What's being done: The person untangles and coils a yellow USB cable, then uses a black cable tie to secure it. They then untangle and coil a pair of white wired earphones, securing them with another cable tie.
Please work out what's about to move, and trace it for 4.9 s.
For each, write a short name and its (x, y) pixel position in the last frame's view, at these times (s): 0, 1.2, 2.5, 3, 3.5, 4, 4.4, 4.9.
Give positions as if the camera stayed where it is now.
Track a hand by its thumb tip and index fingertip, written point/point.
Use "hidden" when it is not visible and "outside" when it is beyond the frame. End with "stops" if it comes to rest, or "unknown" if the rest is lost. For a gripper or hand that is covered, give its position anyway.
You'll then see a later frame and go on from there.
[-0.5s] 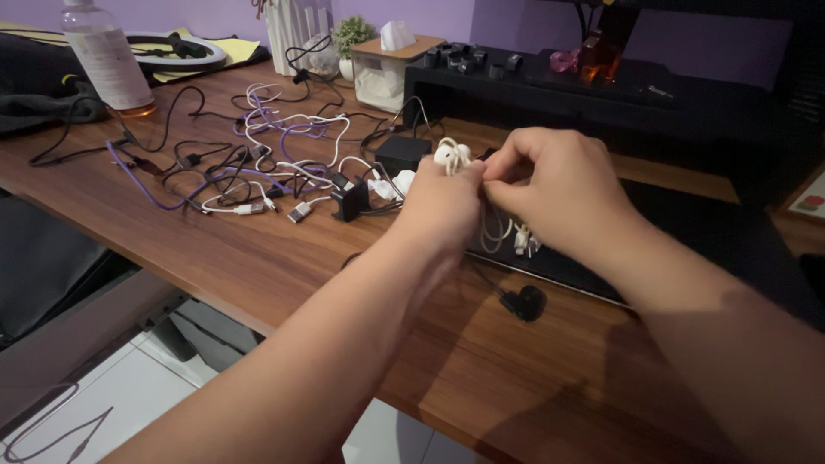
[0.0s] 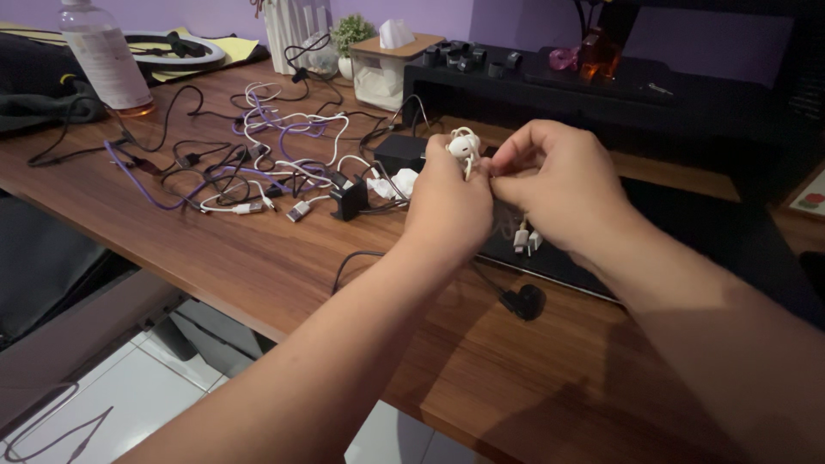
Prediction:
white wired earphones: (469, 165) (505, 191) (489, 196) (476, 175) (487, 144) (510, 203) (547, 171) (561, 203)
left hand: (484, 160)/(463, 142) (490, 199)/(495, 162) (481, 189)/(493, 183) (466, 149)/(462, 151) (487, 165)/(482, 156) (497, 180)/(490, 173) (459, 153)/(466, 92) (319, 160)/(301, 138)
right hand: (486, 179)/(495, 168) (497, 184)/(489, 193) (505, 176)/(494, 193) (490, 149)/(495, 145) (504, 147)/(505, 142) (524, 160)/(507, 186) (545, 171)/(535, 178) (558, 208)/(573, 202)

